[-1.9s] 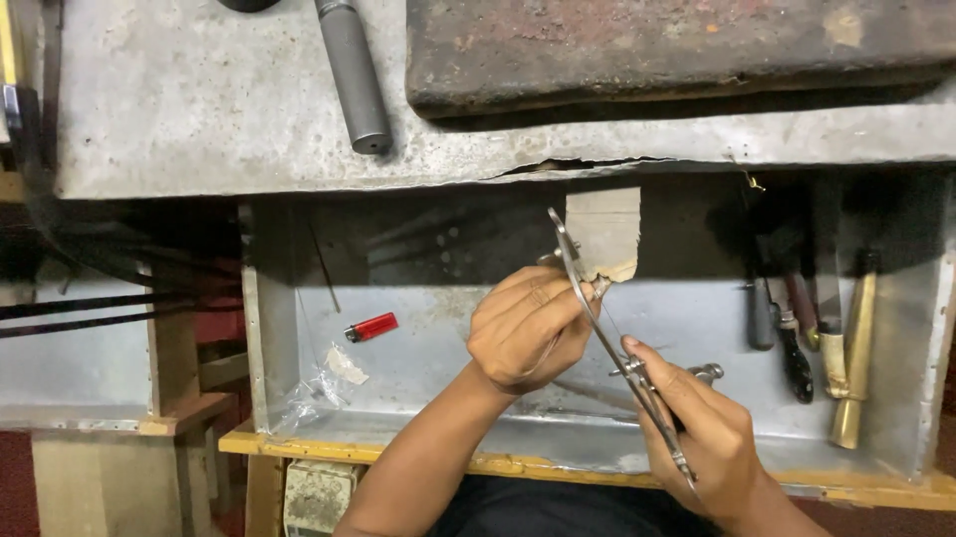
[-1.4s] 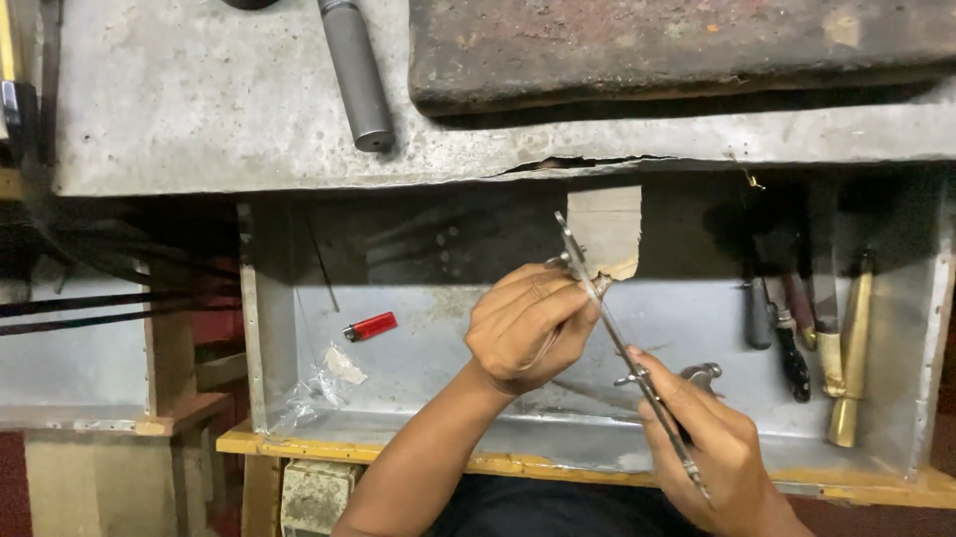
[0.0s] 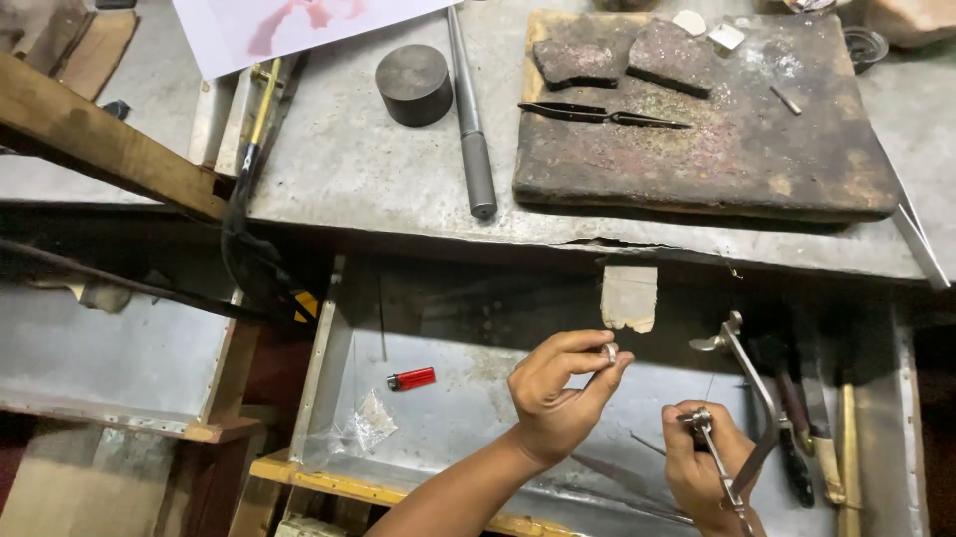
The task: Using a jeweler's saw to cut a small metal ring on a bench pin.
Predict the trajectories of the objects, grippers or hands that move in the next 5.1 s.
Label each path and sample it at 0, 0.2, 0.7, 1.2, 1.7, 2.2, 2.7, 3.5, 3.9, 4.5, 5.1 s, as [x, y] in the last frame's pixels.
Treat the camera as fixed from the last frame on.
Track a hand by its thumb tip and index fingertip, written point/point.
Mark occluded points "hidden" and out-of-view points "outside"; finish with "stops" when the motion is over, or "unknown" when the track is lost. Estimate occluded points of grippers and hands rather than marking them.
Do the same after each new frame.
steel jeweler's saw: [747, 418] [739, 414] [714, 418] [714, 415] [692, 411] [682, 403] [667, 402] [640, 397] [625, 386] [612, 384] [613, 378]
small silver ring: [611, 354] [603, 350] [598, 348] [609, 348] [623, 337] stops
left hand: [630, 360]/[610, 363] [623, 357]/[603, 361] [617, 353]/[595, 359] [629, 360]/[611, 350] [621, 348]/[621, 338] [619, 346]/[621, 342] [621, 344]/[622, 343] [625, 338]/[612, 333] [623, 340]/[613, 332] [621, 341]/[612, 336] [619, 342]/[608, 339]
right hand: [671, 412]/[676, 417] [666, 410]/[667, 418] [650, 410]/[648, 417] [649, 411]/[645, 413] [653, 427]/[649, 399] [652, 429]/[657, 395] [649, 429]/[653, 394] [641, 431]/[649, 394] [633, 428]/[636, 389] [634, 435]/[641, 388] [653, 433]/[644, 383]

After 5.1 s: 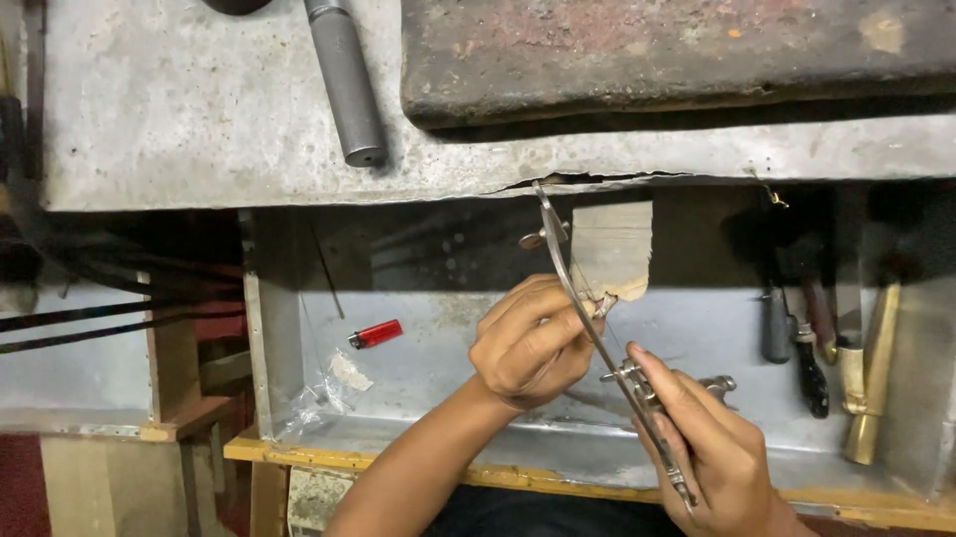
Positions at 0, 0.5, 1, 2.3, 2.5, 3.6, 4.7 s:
steel jeweler's saw: [600, 346] [627, 387] [629, 380] [622, 364] [599, 335] [600, 334] [591, 327]
right hand: [651, 413]/[640, 351] [679, 436]/[662, 381] [661, 438]/[666, 383] [662, 418]/[650, 366] [647, 392]/[637, 343] [645, 391]/[635, 344] [641, 384]/[634, 336]

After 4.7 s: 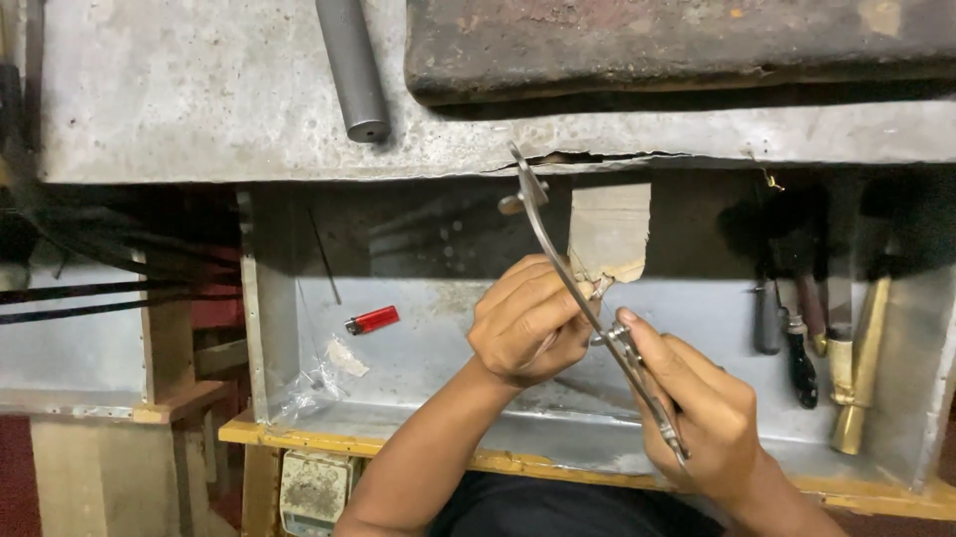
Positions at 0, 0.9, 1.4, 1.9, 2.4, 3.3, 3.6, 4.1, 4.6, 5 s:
steel jeweler's saw: [589, 309] [610, 338] [629, 358] [632, 367] [641, 381] [590, 310] [620, 351] [628, 360] [631, 369] [608, 331]
right hand: [637, 366]/[631, 318] [649, 385]/[641, 342] [655, 405]/[648, 356] [658, 411]/[655, 368] [668, 425]/[663, 377] [633, 364]/[630, 318] [651, 400]/[645, 352] [650, 407]/[652, 366] [660, 418]/[656, 374] [638, 387]/[633, 342]

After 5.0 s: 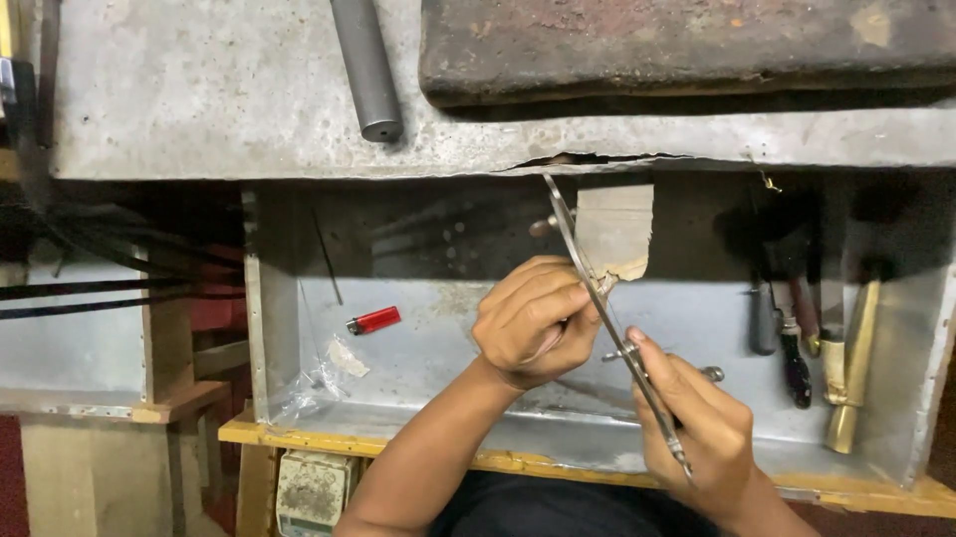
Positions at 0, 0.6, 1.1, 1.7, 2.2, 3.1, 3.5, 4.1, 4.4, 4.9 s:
steel jeweler's saw: [611, 328] [727, 356] [719, 355] [710, 348] [836, 303] [848, 297] [858, 295] [878, 297] stops
small silver ring: [603, 283] [573, 302] [567, 282] [566, 277] [618, 323] [628, 314] [636, 317] stops
left hand: [601, 299]/[584, 297] [573, 311]/[560, 303] [578, 288]/[561, 289] [580, 284]/[560, 279] [624, 342]/[611, 325] [606, 300]/[630, 298] [626, 325]/[625, 293] [642, 333]/[635, 320] stops
right hand: [641, 383]/[636, 338] [703, 402]/[699, 363] [690, 404]/[685, 365] [681, 400]/[683, 358] [652, 333]/[658, 304] [646, 319]/[648, 309] stops

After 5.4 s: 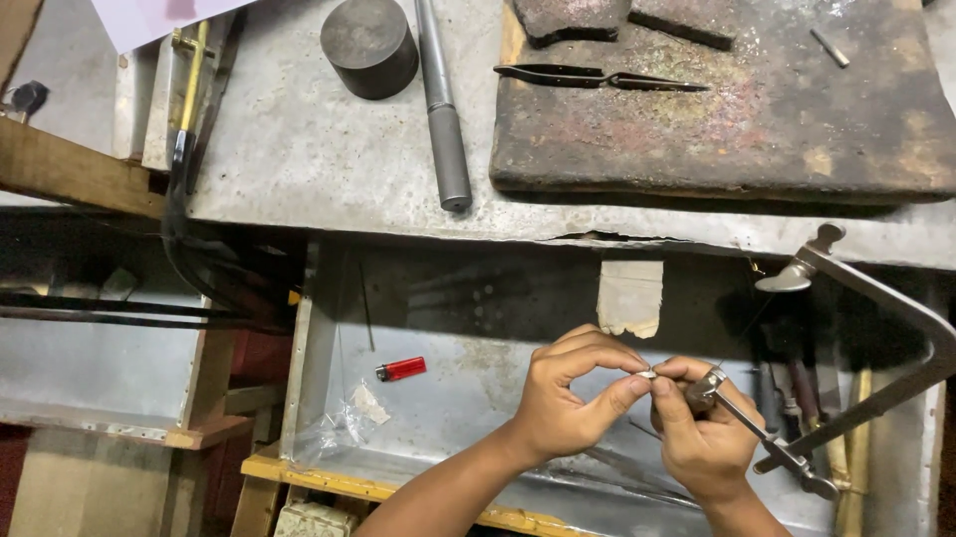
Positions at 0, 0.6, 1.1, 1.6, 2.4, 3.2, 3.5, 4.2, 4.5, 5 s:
steel jeweler's saw: [851, 365] [869, 366] [680, 402] [672, 398] [662, 375] stops
small silver ring: [645, 374] [650, 372] [630, 347] [643, 349] stops
left hand: [651, 380]/[643, 373] [646, 382]/[649, 368] [620, 358]/[614, 355] [634, 358]/[635, 342] [639, 343]/[649, 329] stops
right hand: [659, 378]/[659, 375] [665, 378]/[667, 373] [654, 434]/[651, 393] [653, 427]/[653, 392] [648, 413]/[650, 375] stops

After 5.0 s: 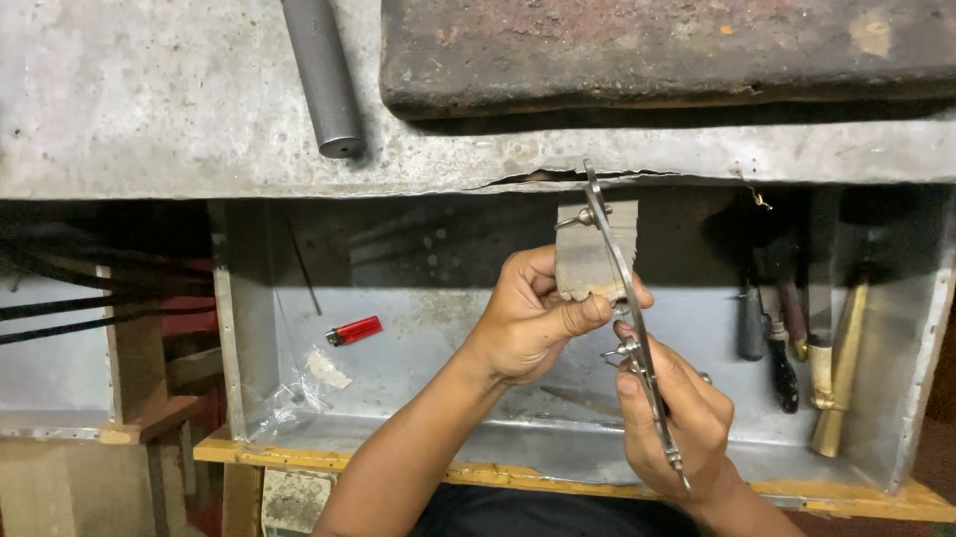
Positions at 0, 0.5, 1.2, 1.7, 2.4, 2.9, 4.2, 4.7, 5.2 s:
steel jeweler's saw: [639, 328] [641, 330] [630, 328] [641, 353] [626, 309] [770, 351] [879, 370] [876, 306] [823, 341]
small silver ring: [618, 307] [621, 306] [619, 303] [620, 304] [621, 305] [620, 302] [630, 320] [628, 338] [627, 322]
left hand: [611, 307]/[631, 289] [615, 308]/[623, 277] [617, 304]/[623, 279] [613, 304]/[622, 277] [611, 306]/[618, 277] [604, 300]/[626, 273] [629, 345]/[625, 328] [637, 348]/[617, 323] [622, 341]/[617, 326]
right hand: [627, 376]/[634, 329] [632, 382]/[635, 332] [634, 383]/[634, 337] [643, 404]/[645, 360] [633, 380]/[635, 328] [677, 409]/[674, 358] [662, 385]/[671, 350] [641, 353]/[645, 342] [675, 402]/[656, 341]

